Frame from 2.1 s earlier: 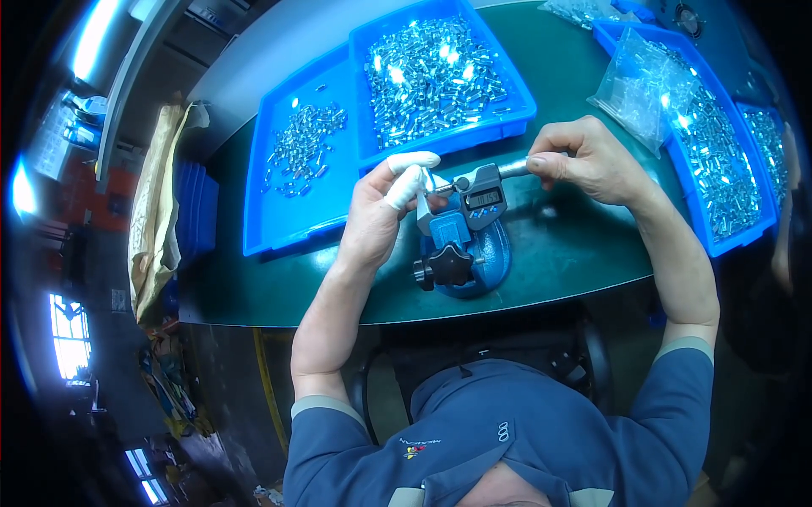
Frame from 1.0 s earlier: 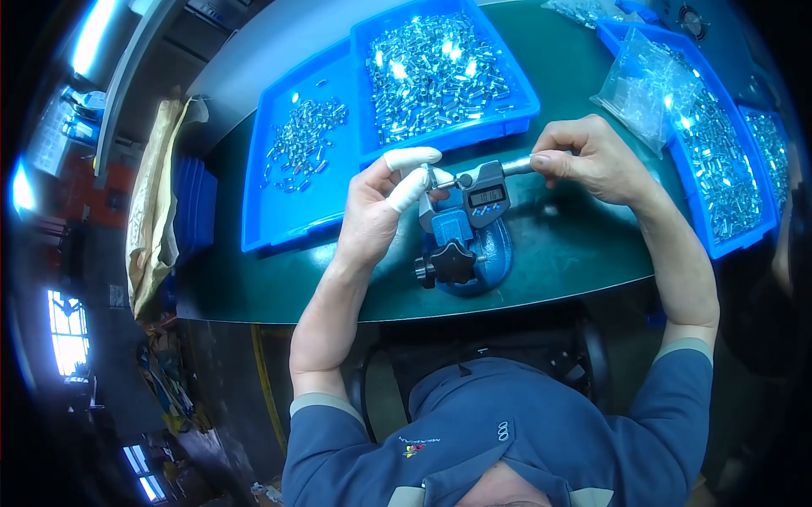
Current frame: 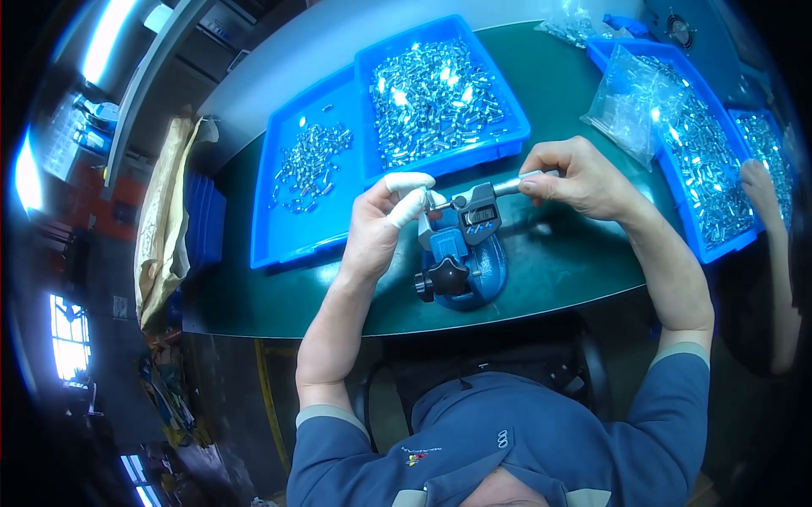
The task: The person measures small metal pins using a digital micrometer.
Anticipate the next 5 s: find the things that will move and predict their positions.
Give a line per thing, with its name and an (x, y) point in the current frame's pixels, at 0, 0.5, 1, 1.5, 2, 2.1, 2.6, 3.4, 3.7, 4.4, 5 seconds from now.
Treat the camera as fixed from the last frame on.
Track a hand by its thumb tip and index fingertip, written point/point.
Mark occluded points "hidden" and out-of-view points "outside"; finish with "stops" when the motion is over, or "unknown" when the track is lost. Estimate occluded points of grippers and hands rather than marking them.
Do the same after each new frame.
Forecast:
small metal pin: (429, 200) (413, 189) hidden hidden hidden hidden hidden hidden hidden hidden hidden
small metal pin: hidden hidden hidden (415, 152) (424, 197) stops
left hand: (419, 191)/(428, 182) (406, 183)/(412, 170) (416, 135)/(412, 119) (411, 158)/(416, 136) (420, 200)/(420, 179) (420, 201)/(419, 179) (422, 201)/(422, 179) (423, 206)/(424, 182) (422, 200)/(426, 181) (427, 205)/(425, 181) (430, 202)/(427, 181)

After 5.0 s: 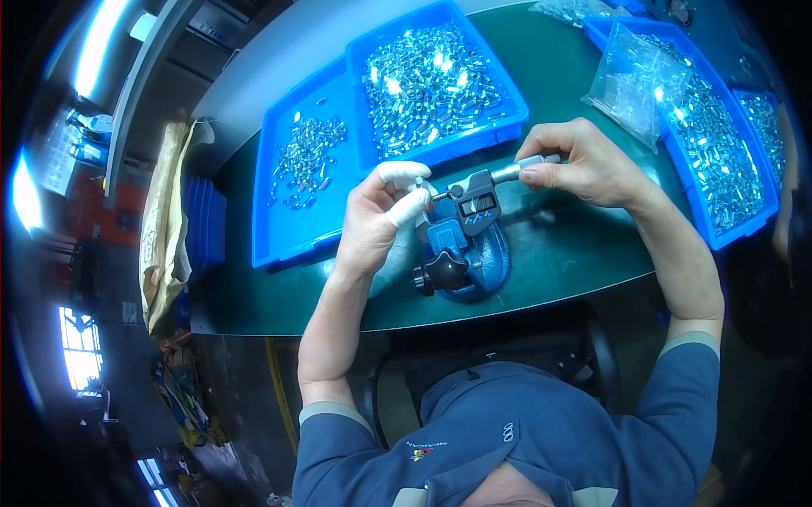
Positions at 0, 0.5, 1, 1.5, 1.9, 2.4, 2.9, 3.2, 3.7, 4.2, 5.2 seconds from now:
small metal pin: hidden hidden hidden hidden hidden hidden hidden hidden hidden (420, 173) (433, 189)
left hand: (426, 193)/(423, 171) (424, 190)/(425, 170) (413, 181)/(425, 167) (421, 188)/(426, 170) (422, 189)/(425, 170) (417, 181)/(427, 167) (411, 175)/(414, 156) (300, 135)/(279, 120) (401, 137)/(397, 131) (416, 174)/(420, 152) (427, 187)/(432, 170)

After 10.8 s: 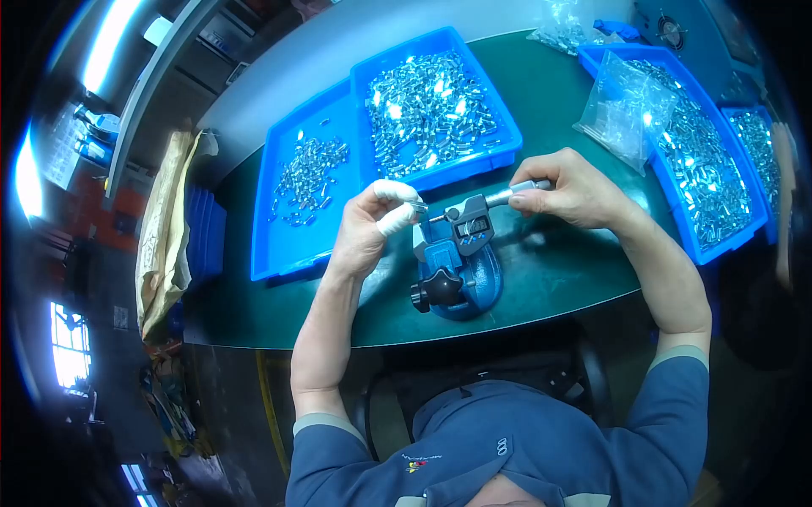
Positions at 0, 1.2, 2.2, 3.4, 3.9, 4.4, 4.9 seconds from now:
left hand: (410, 207)/(410, 194) (419, 211)/(428, 192) (418, 203)/(429, 188) (419, 211)/(427, 194) stops

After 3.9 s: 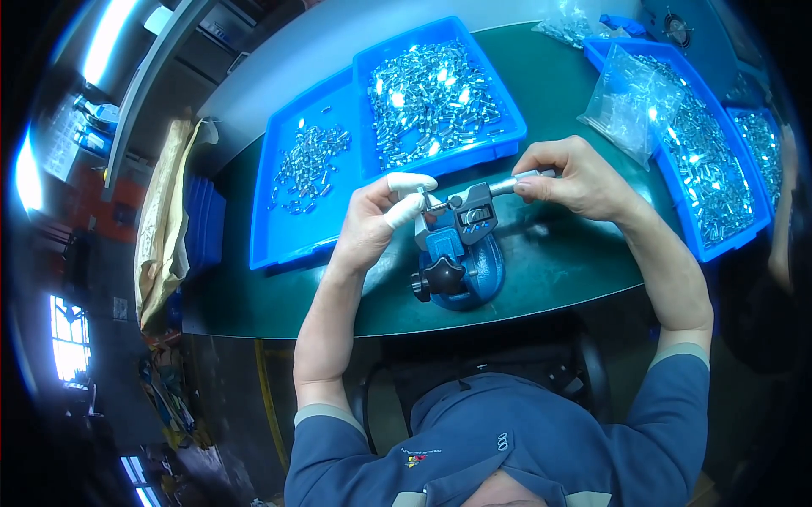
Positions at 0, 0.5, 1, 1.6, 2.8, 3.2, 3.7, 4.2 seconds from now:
left hand: (425, 199)/(431, 186) (426, 198)/(430, 185) (425, 193)/(431, 183) (423, 198)/(430, 183) (427, 198)/(432, 180) (426, 198)/(431, 180) (426, 195)/(431, 178) (341, 149)/(332, 130)

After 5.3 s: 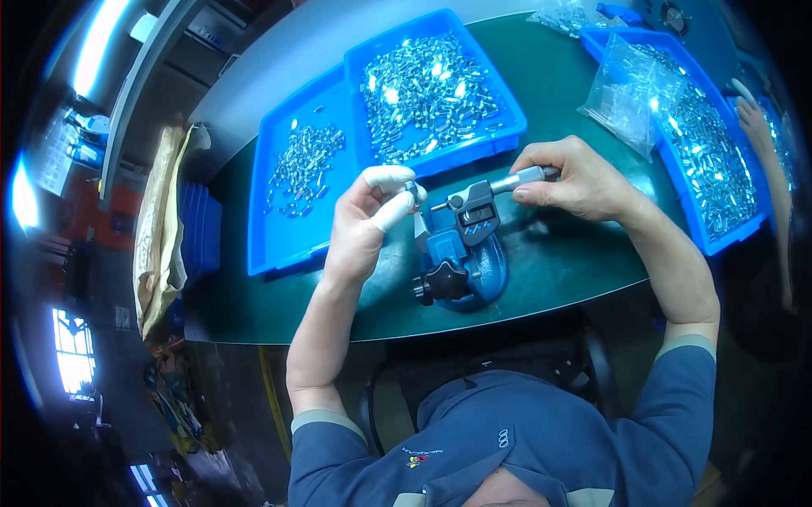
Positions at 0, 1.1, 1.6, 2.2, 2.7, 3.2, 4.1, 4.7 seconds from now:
small metal pin: (414, 194) (422, 198) (423, 199) (423, 198) (424, 199) (419, 197) (365, 164) hidden
left hand: (410, 196)/(409, 173) (421, 203)/(418, 180) (420, 201)/(420, 180) (421, 202)/(423, 179) (421, 202)/(421, 180) (408, 188)/(420, 176) (358, 166)/(354, 150) (387, 143)/(387, 138)
right hand: (516, 196)/(519, 185) (518, 187)/(519, 185) (516, 179)/(521, 189) (518, 186)/(518, 187) (518, 183)/(520, 188) (517, 182)/(520, 188) (516, 190)/(517, 183) (516, 194)/(515, 183)

